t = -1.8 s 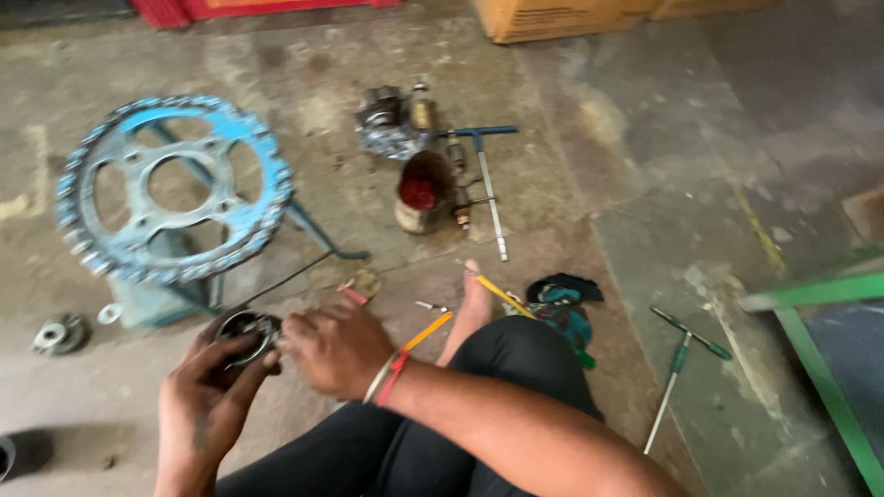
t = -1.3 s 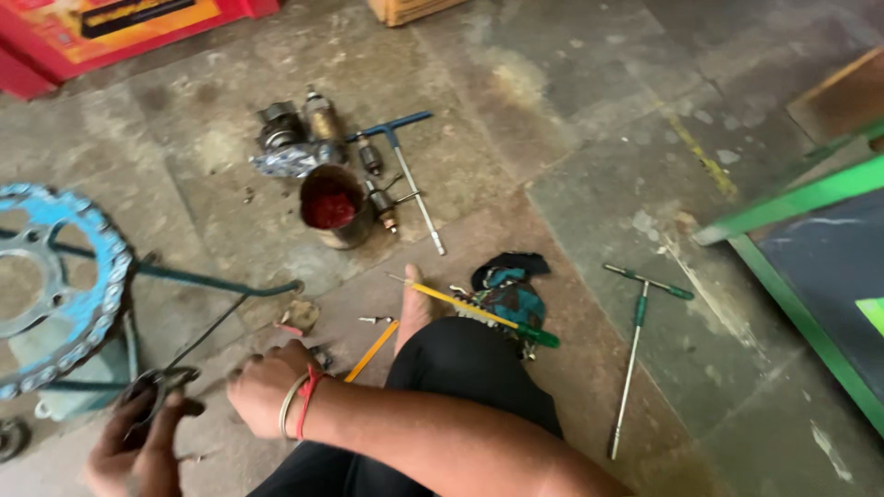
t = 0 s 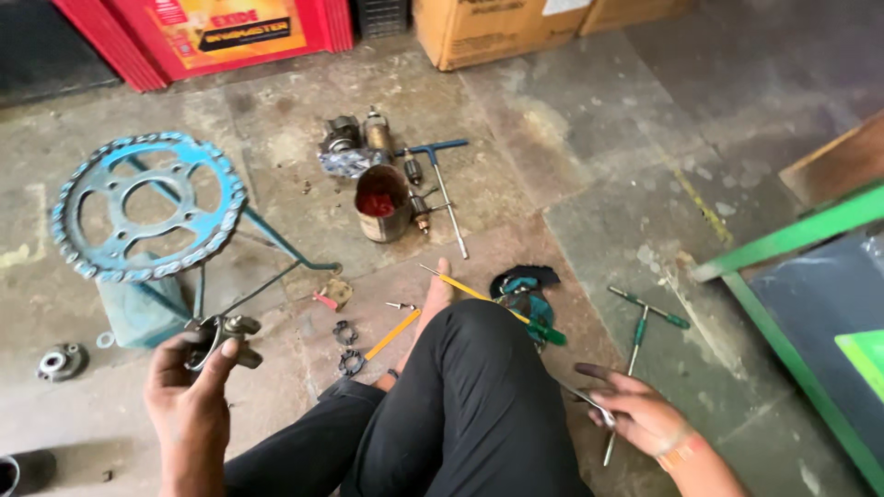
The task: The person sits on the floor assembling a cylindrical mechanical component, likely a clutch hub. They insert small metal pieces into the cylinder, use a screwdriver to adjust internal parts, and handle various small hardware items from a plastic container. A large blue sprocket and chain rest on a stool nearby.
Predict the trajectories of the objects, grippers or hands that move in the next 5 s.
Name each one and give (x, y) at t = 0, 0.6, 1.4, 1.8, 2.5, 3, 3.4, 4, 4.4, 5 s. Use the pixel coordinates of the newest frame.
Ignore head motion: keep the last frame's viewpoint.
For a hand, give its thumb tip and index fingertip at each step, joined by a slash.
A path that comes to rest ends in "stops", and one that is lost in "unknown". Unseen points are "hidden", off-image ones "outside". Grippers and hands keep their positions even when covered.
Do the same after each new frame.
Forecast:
cylindrical metal motor housing: (214, 345) (242, 326) (221, 370) (217, 372) (172, 384) (180, 406) (160, 406) (123, 419) (177, 402) (218, 395)
silver offset ring spanner: (583, 398) (423, 309) (302, 351) (291, 341) (305, 408) (280, 390) (304, 386) (290, 411) (245, 396) (244, 376)
left hand: (229, 346)/(204, 333) (268, 340)/(250, 323) (230, 405)/(220, 318) (213, 384)/(236, 327) (216, 381)/(149, 359) (215, 447)/(199, 382) (182, 432)/(162, 374) (41, 416)/(131, 352) (149, 376)/(196, 355) (185, 348)/(233, 361)
right hand: (596, 396)/(575, 368) (416, 341)/(393, 327) (305, 345)/(296, 324) (289, 333)/(280, 317) (298, 359)/(289, 395) (293, 404)/(272, 379) (289, 386)/(318, 384) (287, 420)/(289, 399) (250, 420)/(216, 413) (249, 410)/(222, 398)

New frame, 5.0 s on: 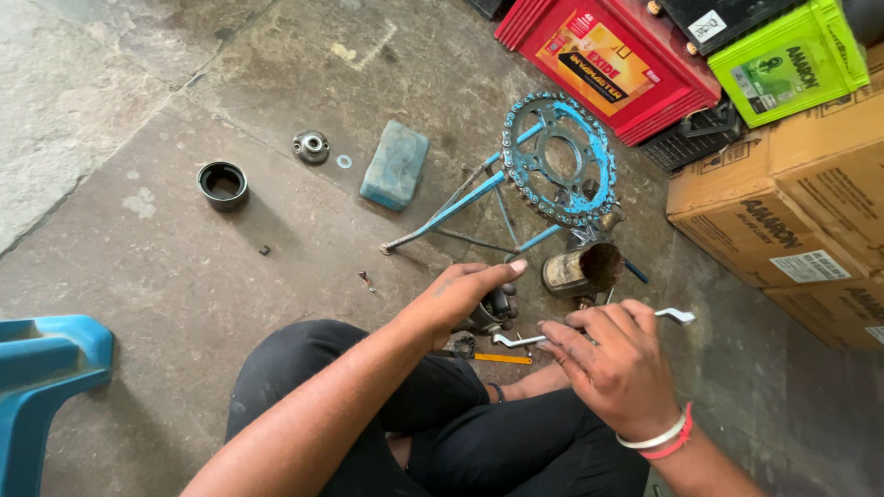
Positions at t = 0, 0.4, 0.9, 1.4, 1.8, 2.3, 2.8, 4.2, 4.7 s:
cylindrical metal motor housing: (488, 308) (492, 315) (487, 333) (470, 324) (460, 290) (459, 285) (456, 271) (465, 281) (480, 296)
silver offset ring spanner: (586, 333) (579, 336) (580, 328) (546, 318) (500, 318) (487, 317) (481, 303) hidden (499, 337)
left hand: (519, 266)/(511, 296) (514, 278)/(511, 307) (508, 286)/(503, 314) (485, 274)/(485, 302) (462, 244)/(470, 271) (458, 237)/(467, 262) (456, 229)/(466, 249) (431, 235)/(479, 261) (455, 245)/(495, 272)
right hand: (550, 351)/(548, 328) (540, 357)/(545, 328) (516, 359)/(528, 326) (492, 341)/(516, 315) (475, 309)/(504, 306) (477, 309)/(488, 312) (477, 304)/(465, 302) (541, 317)/(538, 317) (531, 324)/(533, 304)

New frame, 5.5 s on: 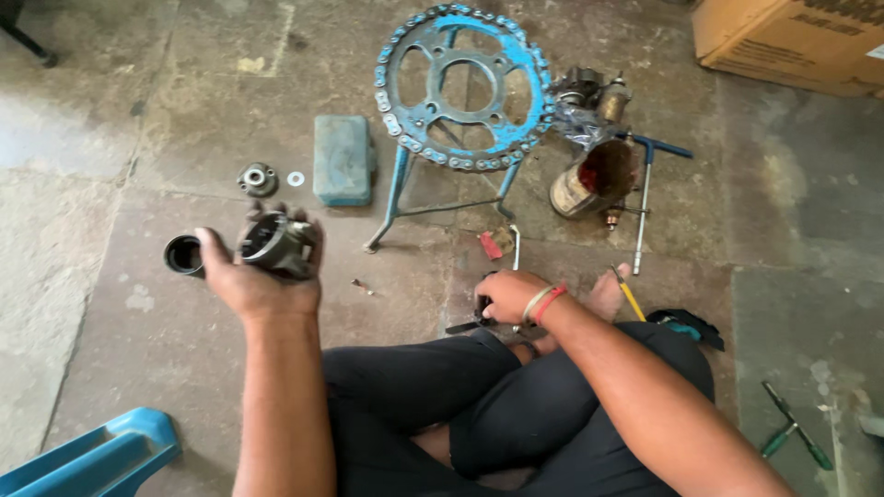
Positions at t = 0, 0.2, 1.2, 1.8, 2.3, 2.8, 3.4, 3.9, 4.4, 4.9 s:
cylindrical metal motor housing: (276, 244) (225, 250) (248, 241) (388, 254) (407, 273) (400, 265) (398, 266) (396, 265) (342, 264) (418, 266)
blue plastic hardware box: (343, 160) (343, 160) (256, 216) (299, 271) (276, 264) stops
left hand: (201, 236)/(260, 208) (150, 252)/(195, 227) (205, 217)/(242, 202) (367, 214)/(402, 210) (398, 239)/(430, 235) (385, 235)/(428, 226) (383, 237)/(425, 231) (382, 234)/(426, 227) (284, 213)/(369, 231) (363, 230)/(442, 225)
right hand: (485, 312)/(481, 303) (443, 296)/(438, 283) (279, 217)/(299, 207) (325, 298)/(322, 271) (308, 261)/(306, 246) (305, 258)/(306, 243) (297, 264)/(291, 245) (295, 261)/(296, 248) (415, 287)/(415, 252) (475, 277)/(469, 260)

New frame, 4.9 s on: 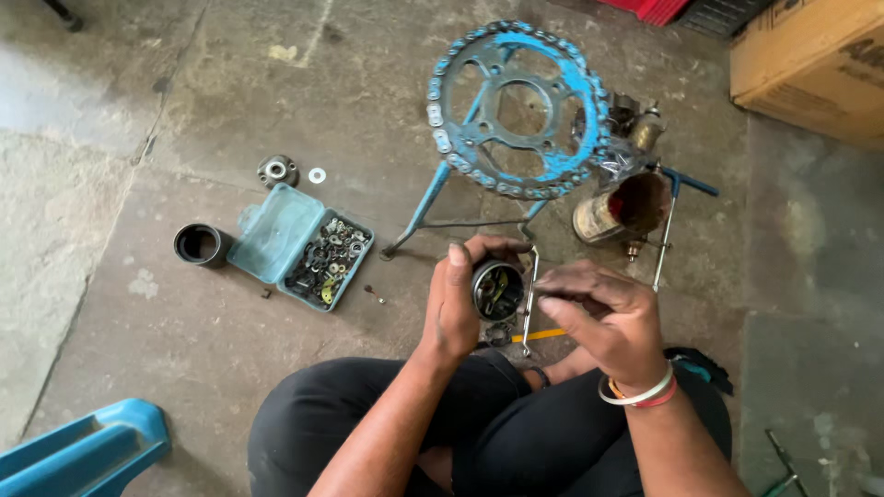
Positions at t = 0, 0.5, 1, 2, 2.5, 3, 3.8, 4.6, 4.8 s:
cylindrical metal motor housing: (497, 290) (511, 295) (511, 297) (516, 294) (509, 285) (498, 279) (508, 277) (490, 271) (486, 270)
small dark metal insert: (541, 290) (520, 292) (521, 295) hidden hidden (517, 303) (514, 295) (506, 289) (504, 278)
left hand: (451, 248)/(521, 249) (479, 243)/(532, 253) (503, 242)/(530, 257) (511, 260)/(538, 247) (507, 292)/(527, 246) (479, 271)/(506, 232) (502, 270)/(516, 235) (460, 252)/(487, 222) (458, 256)/(483, 220)
right hand: (550, 306)/(546, 288) (529, 306)/(526, 289) (531, 301)/(525, 287) (526, 307)/(521, 296) (528, 316)/(524, 300) (518, 313)/(516, 290) (509, 307)/(508, 282) (503, 301)/(514, 280) (505, 290)/(515, 270)

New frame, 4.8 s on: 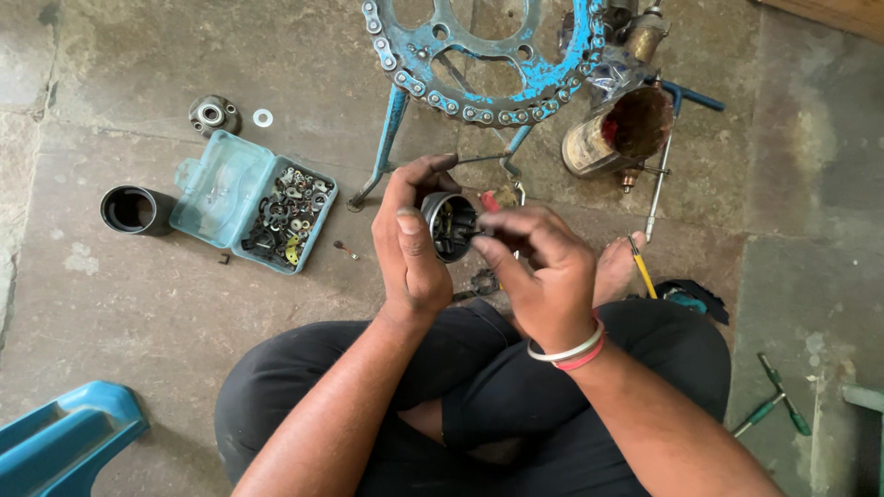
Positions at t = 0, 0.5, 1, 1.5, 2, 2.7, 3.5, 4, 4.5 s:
cylindrical metal motor housing: (449, 226) (455, 234) (455, 231) (450, 231) (448, 229) (455, 230) (468, 243) (474, 245) (465, 249)
left hand: (407, 214)/(445, 162) (422, 242)/(455, 169) (422, 236)/(452, 165) (417, 235)/(440, 161) (415, 235)/(441, 162) (427, 233)/(441, 168) (440, 234)/(459, 171) (454, 209)/(466, 167) (433, 202)/(464, 162)
right hand: (479, 245)/(489, 220) (479, 241)/(494, 221) (469, 241)/(474, 226) (460, 245)/(464, 225) (462, 246)/(457, 225) (461, 256)/(461, 232) (474, 274)/(471, 245) (473, 279)/(472, 255) (474, 292)/(464, 261)

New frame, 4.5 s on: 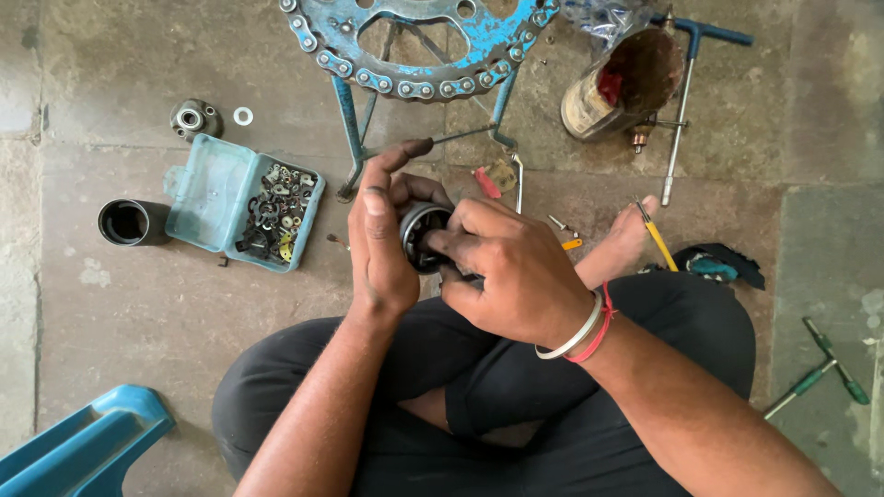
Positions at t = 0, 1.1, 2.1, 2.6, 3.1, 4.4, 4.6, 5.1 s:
cylindrical metal motor housing: (427, 237) (413, 228) (433, 227) (424, 230) (378, 200) (419, 210) (419, 209) (416, 191)
small dark metal insert: hidden hidden (472, 245) (489, 217) (504, 193) (501, 188) (519, 179) (626, 111)
left hand: (374, 195)/(421, 145) (353, 213)/(395, 137) (434, 243)/(438, 157) (435, 248)/(430, 156) (314, 179)/(360, 126) (352, 140)/(435, 178) (357, 141)/(435, 177) (425, 167)/(426, 168)
right hand: (449, 279)/(434, 249) (435, 278)/(428, 259) (437, 250)/(449, 230) (448, 244)/(453, 228) (475, 203)/(478, 196) (494, 210)/(488, 174) (502, 189)/(499, 168) (605, 123)/(605, 107)

